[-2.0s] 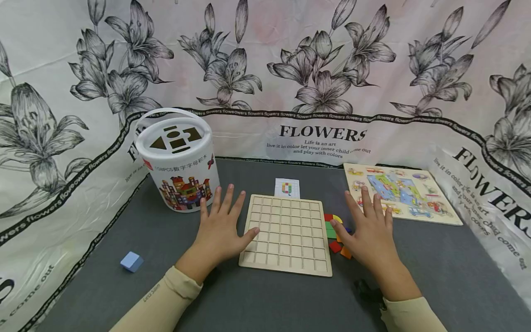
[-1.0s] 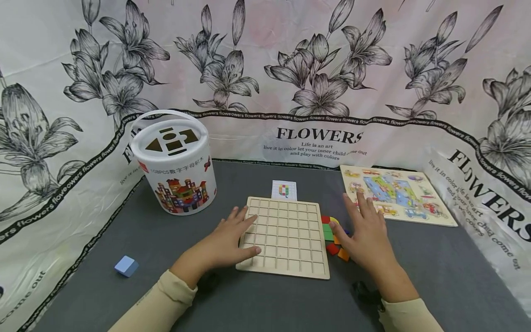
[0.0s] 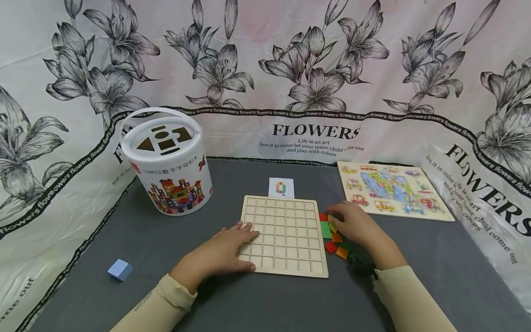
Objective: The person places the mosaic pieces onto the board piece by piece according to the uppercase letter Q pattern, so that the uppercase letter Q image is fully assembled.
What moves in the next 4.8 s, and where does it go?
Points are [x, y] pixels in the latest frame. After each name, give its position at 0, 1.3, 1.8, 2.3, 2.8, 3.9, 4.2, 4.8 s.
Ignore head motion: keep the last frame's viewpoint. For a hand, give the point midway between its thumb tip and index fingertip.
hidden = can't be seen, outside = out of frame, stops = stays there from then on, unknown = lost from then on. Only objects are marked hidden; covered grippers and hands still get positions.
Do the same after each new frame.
yellow quarter-circle tile: [331, 219] [317, 200] [271, 206] [270, 212] stops
right hand: [330, 216] [319, 200] [274, 203] [273, 208] [319, 202] [330, 225] [330, 222] [328, 215]

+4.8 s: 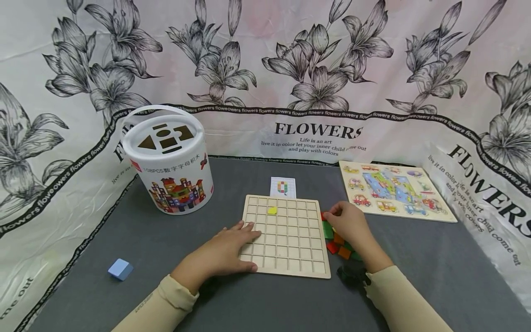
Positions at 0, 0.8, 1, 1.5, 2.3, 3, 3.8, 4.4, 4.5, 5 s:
red square tile: [325, 216] [282, 208] stops
yellow quarter-circle tile: [336, 228] [336, 228] [336, 228] [336, 228] [336, 228] [337, 229] [300, 208] [292, 212] stops
right hand: [331, 216] [286, 204] [286, 205] [284, 208] [336, 223] [342, 232] [303, 210] [298, 215] [298, 213] [296, 210]

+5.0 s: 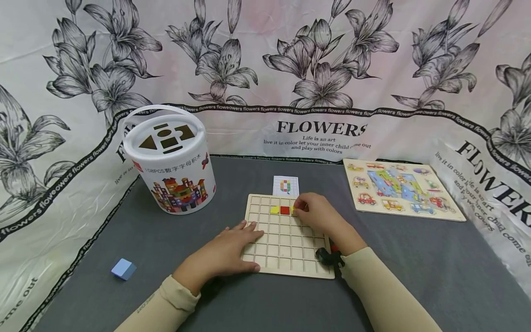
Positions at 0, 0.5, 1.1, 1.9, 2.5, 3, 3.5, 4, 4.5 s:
green square tile: [331, 225] [331, 225] [331, 224] [298, 219] stops
green square tile: [333, 233] [333, 233] [333, 233] [333, 233] [333, 233] [333, 233] [333, 233] [334, 233] [299, 227]
right hand: [299, 210] [330, 210] [334, 225] [303, 217] [300, 218] [313, 216] [337, 234] [337, 232] [305, 224]

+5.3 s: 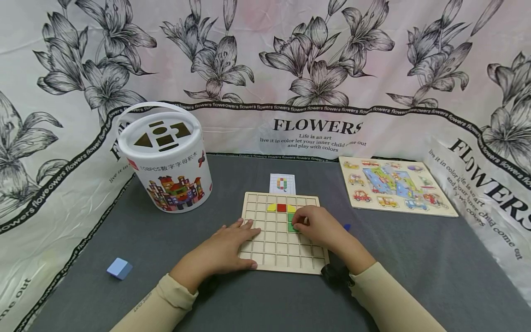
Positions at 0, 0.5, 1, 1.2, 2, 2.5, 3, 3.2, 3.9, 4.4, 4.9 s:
orange square tile: hidden [340, 237] [339, 237] [339, 236] [287, 212] [270, 213] stops
right hand: [297, 226] [324, 212] [340, 236] [340, 237] [293, 211] [276, 211] [275, 215] [275, 215] [316, 215] [344, 250] [343, 245]

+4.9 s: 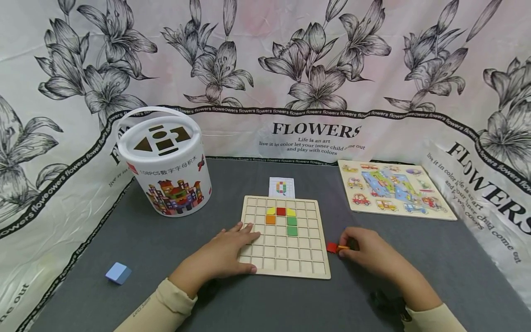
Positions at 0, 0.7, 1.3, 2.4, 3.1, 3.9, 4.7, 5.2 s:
orange square tile: [343, 247] [273, 224] [270, 229] stops
green quarter-circle tile: [351, 246] [351, 246] [351, 246] [353, 247] [337, 233] [270, 238] stops
right hand: [342, 249] [280, 223] [275, 227] [348, 238] [339, 235] [276, 238] [299, 224] [332, 243]

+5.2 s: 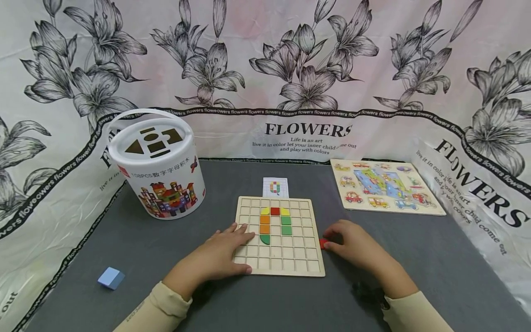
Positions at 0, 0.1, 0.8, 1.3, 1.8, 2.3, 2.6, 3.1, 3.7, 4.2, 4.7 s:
red square tile: [324, 244] [324, 244] [308, 231] [275, 237] stops
green quarter-circle tile: [352, 255] [352, 255] [352, 255] [352, 255] [352, 255] [351, 253] [351, 252] [350, 251] [300, 237] [286, 240] [287, 240]
right hand: [326, 241] [325, 243] [312, 232] [279, 236] [279, 239] [301, 230] [333, 245] [352, 252] [305, 234] [289, 237] [326, 218]

